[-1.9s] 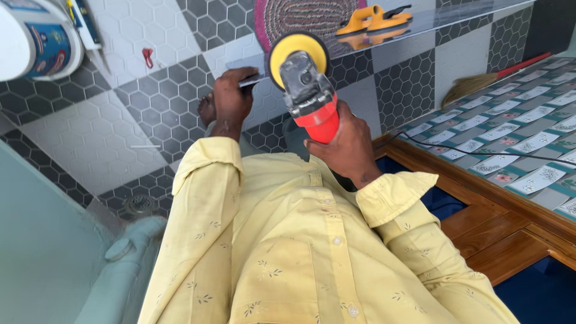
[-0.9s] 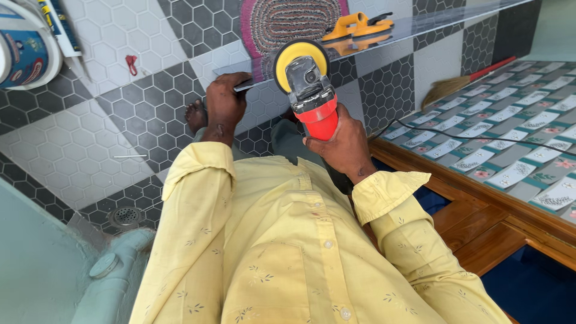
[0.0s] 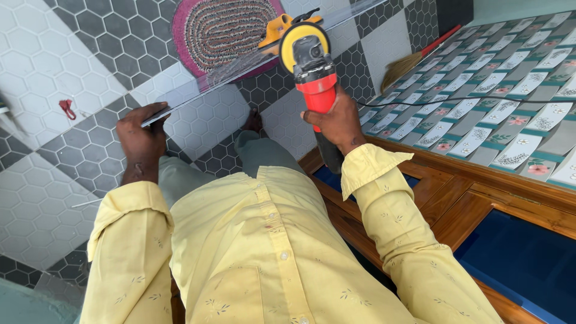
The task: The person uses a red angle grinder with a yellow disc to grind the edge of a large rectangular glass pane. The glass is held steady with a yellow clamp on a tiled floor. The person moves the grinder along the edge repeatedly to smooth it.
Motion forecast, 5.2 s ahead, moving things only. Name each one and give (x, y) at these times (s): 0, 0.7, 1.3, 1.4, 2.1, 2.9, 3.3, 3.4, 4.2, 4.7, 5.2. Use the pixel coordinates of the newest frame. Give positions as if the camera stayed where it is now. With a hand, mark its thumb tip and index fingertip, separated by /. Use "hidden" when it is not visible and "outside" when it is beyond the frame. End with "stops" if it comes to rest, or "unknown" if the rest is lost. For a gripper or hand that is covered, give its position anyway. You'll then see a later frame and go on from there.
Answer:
red angle grinder with yellow disc: (315, 81) (406, 72) (364, 63) (361, 63) (378, 57) (353, 78) (272, 133) (260, 135) (260, 129) (286, 110) (332, 92)
large rectangular glass pane: (265, 59) (283, 70) (270, 58) (269, 59) (271, 61) (279, 63) (305, 65) (307, 66) (306, 70) (315, 61) (311, 56)
left hand: (165, 114)/(164, 105) (189, 126)/(189, 118) (191, 114)/(193, 109) (191, 115)/(194, 109) (194, 115)/(196, 111) (196, 111)/(199, 100) (212, 116)/(213, 107) (215, 118)/(218, 106) (221, 117)/(224, 105) (217, 119)/(221, 106) (225, 109)/(225, 101)
right hand: (303, 116)/(316, 92) (386, 96)/(401, 76) (354, 92)/(368, 66) (351, 93)/(366, 67) (366, 87)/(379, 61) (345, 106)/(357, 78) (270, 161)/(278, 128) (259, 165)/(268, 132) (259, 161)/(267, 128) (283, 143)/(291, 116) (322, 124)/(330, 101)

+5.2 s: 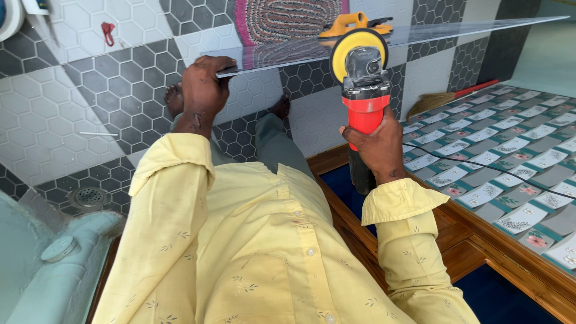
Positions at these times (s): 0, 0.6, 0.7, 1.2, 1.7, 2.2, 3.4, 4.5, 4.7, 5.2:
red angle grinder with yellow disc: (365, 97) (415, 72) (430, 68) (339, 84) (329, 81) (385, 72) (309, 98) (300, 100) (324, 93) (397, 64)
large rectangular glass pane: (351, 45) (356, 33) (354, 35) (363, 30) (361, 30) (357, 27) (360, 33) (355, 36) (355, 32) (352, 30)
left hand: (231, 71)/(234, 63) (223, 72)/(228, 61) (224, 72)/(228, 61) (218, 65)/(224, 54) (215, 64)/(223, 53) (216, 63)/(223, 52) (214, 62)/(217, 52) (215, 64)/(220, 55) (213, 62)/(219, 52) (219, 57)/(226, 47)
right hand: (342, 129)/(359, 107) (390, 103)/(403, 83) (403, 99)/(417, 78) (325, 121)/(346, 88) (314, 119)/(335, 87) (362, 104)/(381, 82) (300, 134)/(321, 98) (291, 136)/(310, 101) (312, 129)/(328, 100) (373, 96)/(389, 75)

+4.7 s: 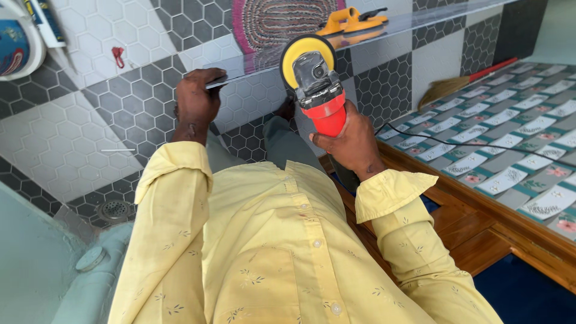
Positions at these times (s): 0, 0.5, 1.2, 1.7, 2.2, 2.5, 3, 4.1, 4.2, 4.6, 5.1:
red angle grinder with yellow disc: (321, 102) (395, 67) (414, 73) (280, 112) (278, 111) (294, 108) (353, 84) (439, 72) (432, 67) (448, 54) (436, 61)
large rectangular glass pane: (351, 40) (348, 39) (359, 36) (354, 44) (354, 44) (354, 41) (369, 37) (347, 36) (348, 36) (358, 40) (361, 40)
left hand: (219, 82)/(223, 72) (224, 77)/(229, 67) (222, 79)/(229, 67) (230, 87)/(238, 72) (236, 87)/(242, 70) (229, 87)/(239, 70) (227, 76)/(234, 64) (216, 91)/(221, 82) (219, 90)/(222, 84) (221, 89)/(226, 83) (225, 89)/(229, 83)
right hand: (312, 137)/(327, 108) (373, 100)/(388, 78) (386, 101)/(406, 76) (274, 145)/(291, 107) (273, 148)/(290, 113) (288, 144)/(307, 111) (336, 120)/(355, 93) (415, 105)/(433, 81) (409, 101)/(428, 77) (421, 88)/(438, 67) (416, 94)/(431, 73)

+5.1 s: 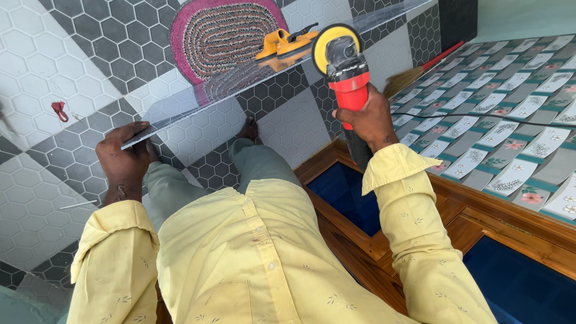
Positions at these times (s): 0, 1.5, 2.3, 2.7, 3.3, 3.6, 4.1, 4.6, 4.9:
red angle grinder with yellow disc: (348, 78) (334, 91) (334, 87) (324, 95) (317, 107) (299, 115) (285, 124) (271, 127) (268, 139)
large rectangular glass pane: (279, 65) (286, 71) (286, 68) (282, 73) (279, 81) (283, 76) (284, 79) (278, 79) (277, 88)
left hand: (144, 133)/(147, 126) (155, 133)/(159, 125) (161, 132)/(164, 124) (164, 132)/(166, 121) (171, 140)/(174, 124) (171, 134)/(173, 121) (175, 135)/(177, 123) (176, 136)/(180, 123) (184, 140)/(187, 128)
right hand: (336, 112)/(347, 90) (326, 124)/(335, 100) (322, 122)/(331, 97) (315, 132)/(325, 106) (307, 141)/(317, 115) (293, 151)/(302, 126) (279, 159)/(289, 133) (267, 164)/(278, 136) (263, 174)/(275, 145)

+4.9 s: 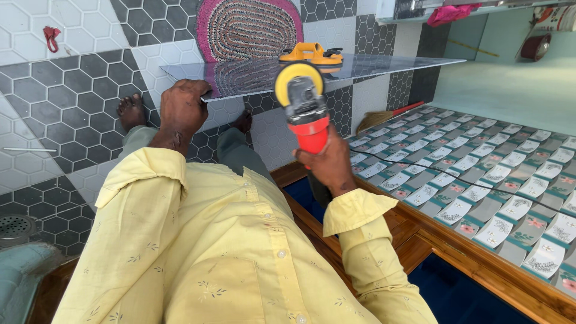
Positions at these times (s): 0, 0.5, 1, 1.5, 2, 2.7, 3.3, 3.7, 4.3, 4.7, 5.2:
red angle grinder with yellow disc: (307, 121) (283, 126) (272, 124) (261, 129) (259, 132) (258, 131) (263, 128) (317, 116) (241, 133) (256, 132) (348, 109)
large rectangular glass pane: (313, 72) (300, 73) (297, 75) (290, 74) (289, 74) (291, 79) (293, 75) (294, 77) (301, 71) (293, 70) (312, 70)
left hand: (200, 100)/(208, 88) (203, 99)/(210, 90) (208, 102)/(213, 94) (211, 99)/(217, 91) (210, 98)/(218, 90) (213, 100)/(220, 94) (212, 101)/(220, 93) (198, 102)/(209, 92) (181, 94)/(191, 81) (181, 95)/(192, 83) (185, 104)/(199, 88)
right hand: (296, 154)/(311, 128) (273, 160)/(289, 133) (261, 159)/(276, 133) (250, 164)/(265, 136) (247, 165)/(261, 136) (247, 164)/(263, 138) (251, 162)/(264, 135) (297, 146)/(310, 123) (232, 167)/(251, 133) (242, 164)/(262, 136) (328, 132)/(342, 115)

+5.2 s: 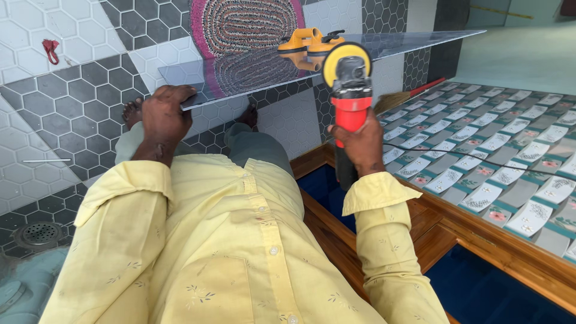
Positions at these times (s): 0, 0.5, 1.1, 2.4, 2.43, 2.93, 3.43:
red angle grinder with yellow disc: (351, 99) (397, 90) (448, 199) (363, 119) (357, 112) (327, 121) (326, 123)
large rectangular glass pane: (311, 61) (309, 65) (258, 81) (218, 58) (216, 55) (213, 66) (209, 68)
left hand: (182, 109)/(193, 92) (149, 110)/(154, 105) (109, 139)/(102, 136) (63, 111)/(47, 107) (63, 110)/(46, 107) (74, 104)/(58, 102) (72, 102)/(55, 99)
right hand: (330, 127)/(345, 107) (374, 114)/(385, 100) (453, 212)/(439, 183) (348, 134)/(363, 107) (343, 129)/(355, 107) (322, 122)/(331, 113) (320, 121)/(329, 112)

